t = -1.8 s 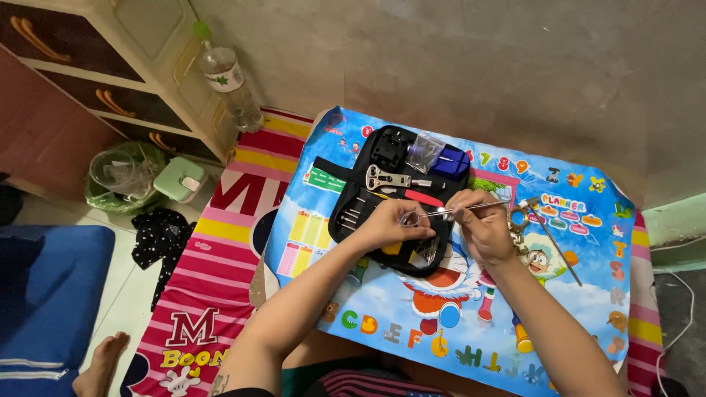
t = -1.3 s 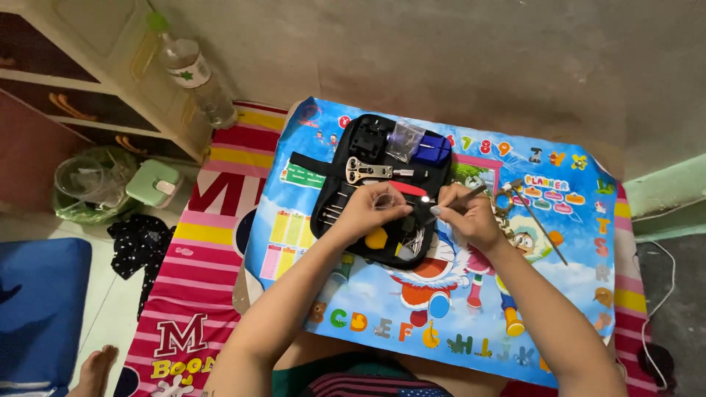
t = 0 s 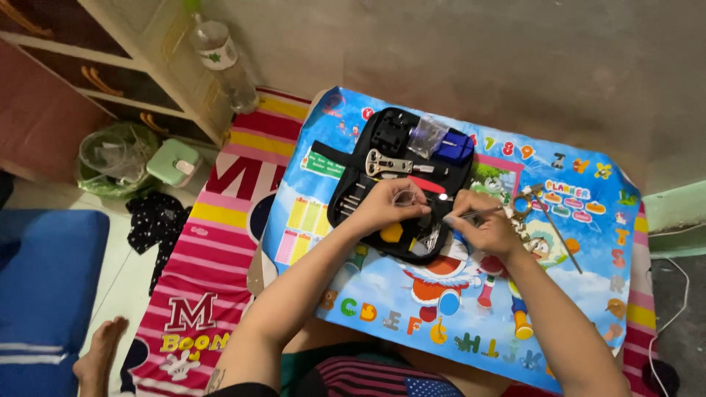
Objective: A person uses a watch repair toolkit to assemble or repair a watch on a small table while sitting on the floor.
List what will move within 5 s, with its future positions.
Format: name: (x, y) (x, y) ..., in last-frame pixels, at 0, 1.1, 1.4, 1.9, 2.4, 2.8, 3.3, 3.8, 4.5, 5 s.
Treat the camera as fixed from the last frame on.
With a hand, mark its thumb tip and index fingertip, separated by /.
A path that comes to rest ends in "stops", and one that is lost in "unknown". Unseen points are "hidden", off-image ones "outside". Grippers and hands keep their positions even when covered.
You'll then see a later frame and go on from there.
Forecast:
metal tweezers: (472, 215) (482, 198) (487, 203) (476, 215) (483, 201) (476, 203) (470, 204) (465, 205) (467, 211) (490, 199)
small clear round plastic container: (404, 198) (409, 204) (409, 200) (408, 202) (412, 204) (411, 208) (406, 200) (406, 199) (411, 201) (414, 208)
right hand: (448, 219)/(452, 221) (466, 198)/(470, 201) (460, 211)/(468, 213) (452, 221)/(454, 223) (463, 206)/(470, 207) (451, 206)/(457, 202) (453, 214)/(455, 212) (450, 214)/(447, 208) (451, 215)/(444, 214) (474, 190)/(482, 190)

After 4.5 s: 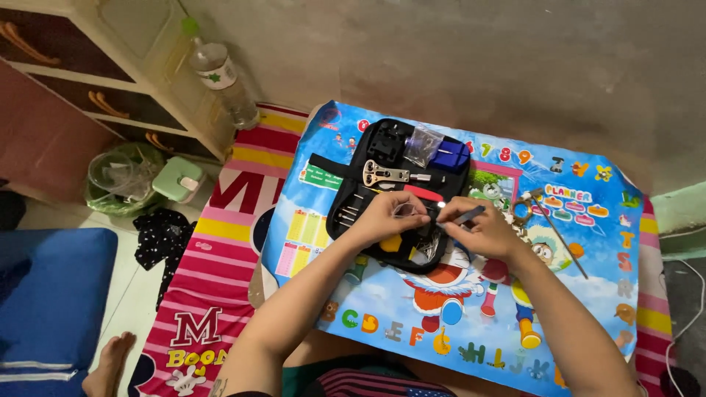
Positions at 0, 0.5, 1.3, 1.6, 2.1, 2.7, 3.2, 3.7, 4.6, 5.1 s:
metal tweezers: (460, 218) (481, 206) (486, 202) (476, 222) (484, 220) (471, 210) (474, 220) (475, 218) (465, 217) (462, 215)
right hand: (444, 223)/(437, 222) (465, 197)/(473, 197) (466, 197)/(469, 195) (451, 207)/(453, 207) (456, 207)/(456, 208) (448, 214)/(452, 224) (452, 215)/(455, 224) (451, 213)/(456, 215) (443, 223)/(450, 220) (442, 219)/(450, 214)

